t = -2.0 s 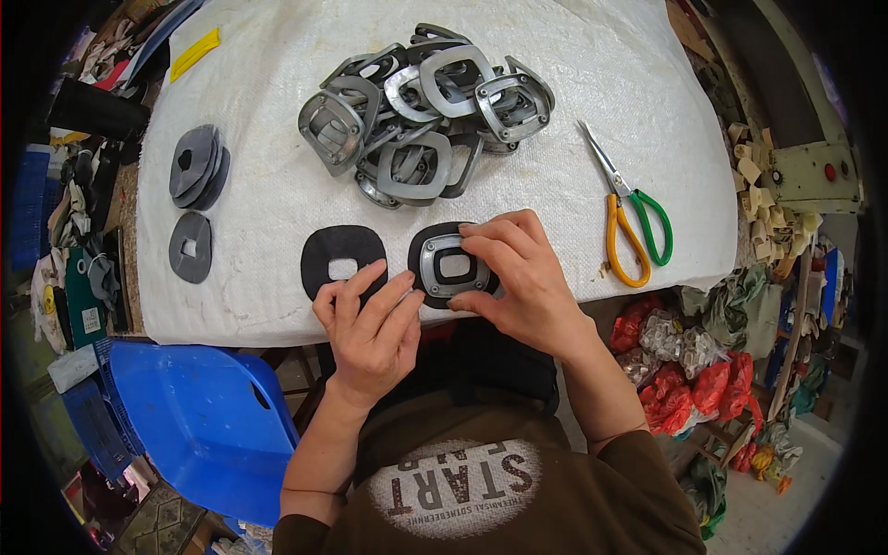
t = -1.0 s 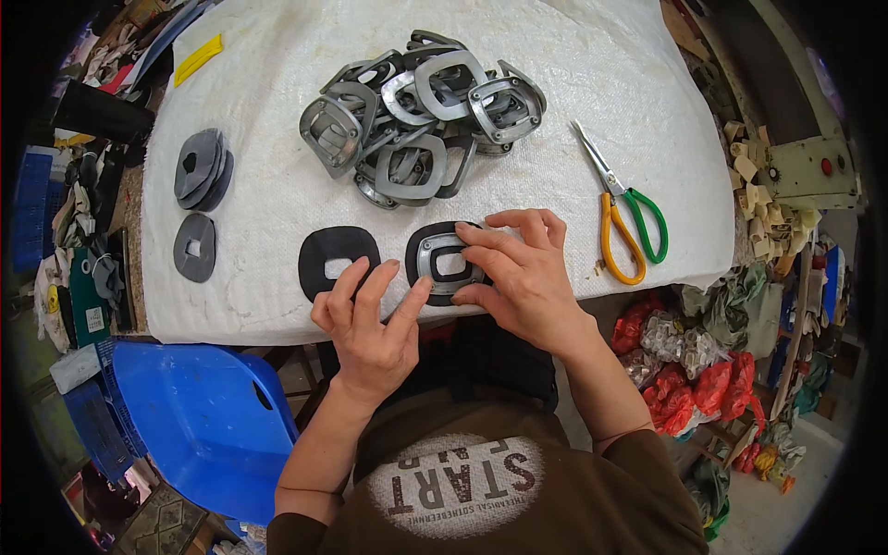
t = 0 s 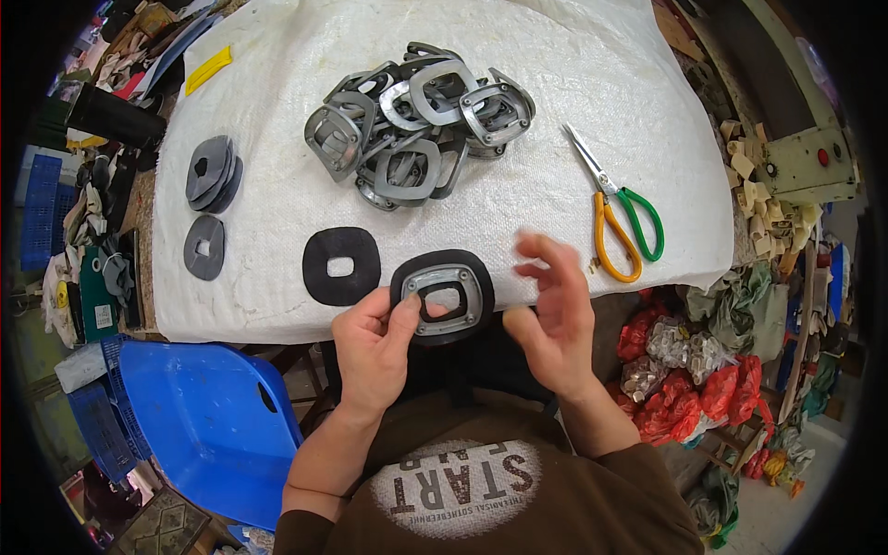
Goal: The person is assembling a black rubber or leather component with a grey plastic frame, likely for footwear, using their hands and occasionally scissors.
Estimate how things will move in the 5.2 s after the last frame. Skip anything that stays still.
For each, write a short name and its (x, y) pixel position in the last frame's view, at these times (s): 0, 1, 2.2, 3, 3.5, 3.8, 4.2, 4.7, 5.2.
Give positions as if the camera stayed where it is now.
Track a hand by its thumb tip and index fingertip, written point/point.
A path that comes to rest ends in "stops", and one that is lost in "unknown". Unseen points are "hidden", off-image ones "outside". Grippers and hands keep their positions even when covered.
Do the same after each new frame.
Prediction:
grey buckle frame with black leather backing: (441, 297) (465, 330) (474, 334) (455, 330) (456, 328) (461, 332) (462, 331) (452, 320) (445, 320)
left hand: (415, 297)/(433, 298) (436, 328)/(452, 321) (445, 338)/(451, 340) (428, 329)/(436, 328) (425, 323)/(434, 324) (437, 328)/(445, 326) (437, 321)/(447, 319) (425, 315)/(436, 315) (414, 310)/(426, 310)
right hand: (493, 326)/(523, 248) (517, 304)/(480, 264) (489, 332)/(497, 286) (502, 356)/(513, 302) (499, 376)/(494, 347) (487, 376)/(478, 343) (485, 372)/(489, 363) (501, 372)/(508, 354) (624, 243)/(628, 210)

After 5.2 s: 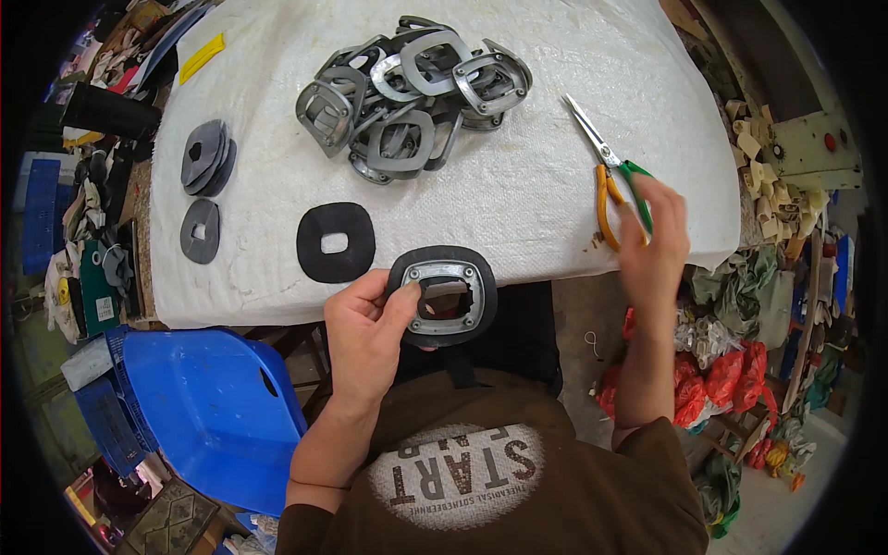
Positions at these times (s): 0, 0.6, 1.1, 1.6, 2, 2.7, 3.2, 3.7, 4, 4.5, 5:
grey buckle frame with black leather backing: (443, 296) (446, 295) (435, 288) (443, 291) (444, 294) (444, 303) (446, 308) (451, 312) (429, 299) (467, 294) (478, 301)
scissors with yellow and green handles: (613, 166) (618, 166) (520, 360) (510, 353) (515, 354) (556, 328) (556, 332) (560, 339) (631, 217) (682, 163) (682, 163)
left hand: (410, 286)/(423, 285) (413, 284)/(427, 284) (402, 284)/(407, 280) (412, 289)/(413, 288) (412, 289)/(413, 288) (426, 290)/(424, 284) (435, 296)/(431, 290) (441, 299)/(438, 290) (410, 285)/(410, 281) (432, 277)/(440, 276) (444, 286)/(452, 285)
right hand: (628, 218)/(632, 185) (642, 228)/(647, 181) (523, 410)/(519, 341) (511, 401)/(509, 339) (514, 401)/(512, 342) (597, 355)/(573, 297) (598, 360)/(572, 303) (604, 369)/(576, 314) (646, 258)/(643, 199) (591, 278)/(568, 226) (558, 272)/(506, 230)

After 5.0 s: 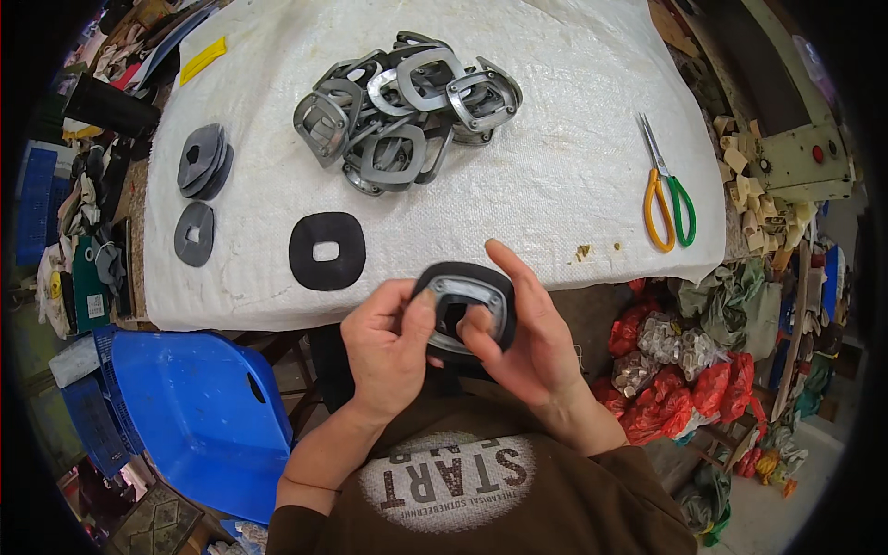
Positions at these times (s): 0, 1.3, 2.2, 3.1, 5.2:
grey buckle frame with black leather backing: (463, 309) (468, 308) (473, 304) (472, 312) (495, 314)
left hand: (430, 295)/(438, 295) (436, 305)/(439, 289) (440, 307)/(438, 290) (465, 306)/(451, 299) (470, 333)/(450, 276)
right hand: (540, 282)/(492, 242) (474, 311)/(488, 271) (485, 302)/(504, 265) (484, 314)/(498, 273) (503, 312)/(529, 253)

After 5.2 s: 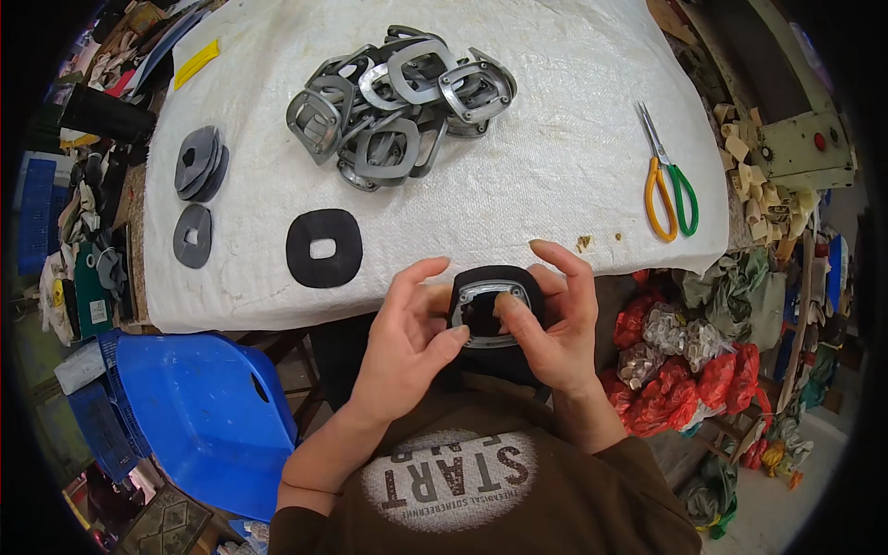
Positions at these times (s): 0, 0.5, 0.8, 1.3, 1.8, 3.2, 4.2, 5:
grey buckle frame with black leather backing: (494, 308) (488, 316) (490, 309) (480, 311) (481, 313) (479, 306) (470, 300) (465, 298)
left hand: (468, 328)/(448, 271) (438, 313)/(440, 313) (426, 296)/(441, 280) (460, 316)/(460, 318) (466, 322)/(456, 324) (460, 310)/(464, 310) (443, 300)/(457, 291) (437, 299)/(450, 294)
right hand: (503, 306)/(528, 245) (499, 309)/(525, 255) (504, 304)/(529, 248) (483, 317)/(493, 263) (480, 302)/(502, 262) (497, 301)/(502, 266) (543, 270)/(493, 240) (517, 353)/(518, 294)

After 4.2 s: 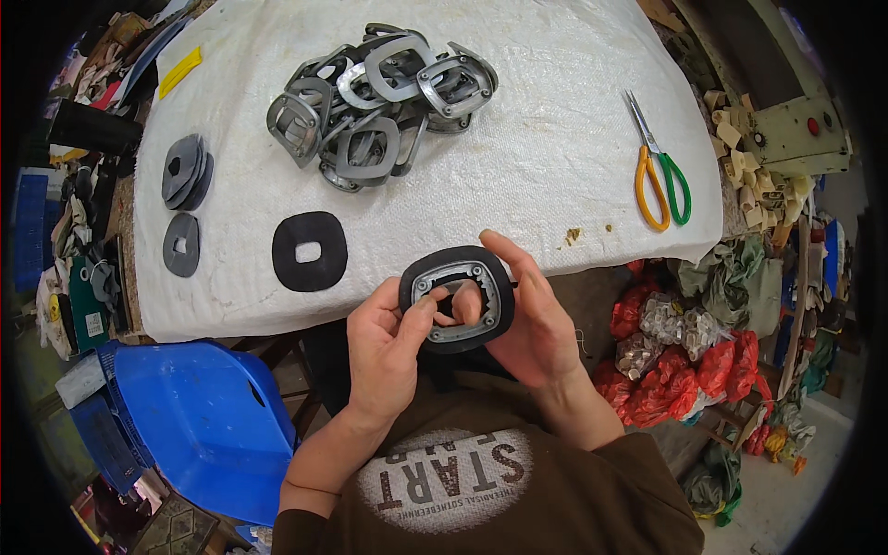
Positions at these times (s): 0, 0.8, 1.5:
right hand: (530, 265)/(478, 236) (505, 351)/(503, 291) (501, 363)/(484, 345)

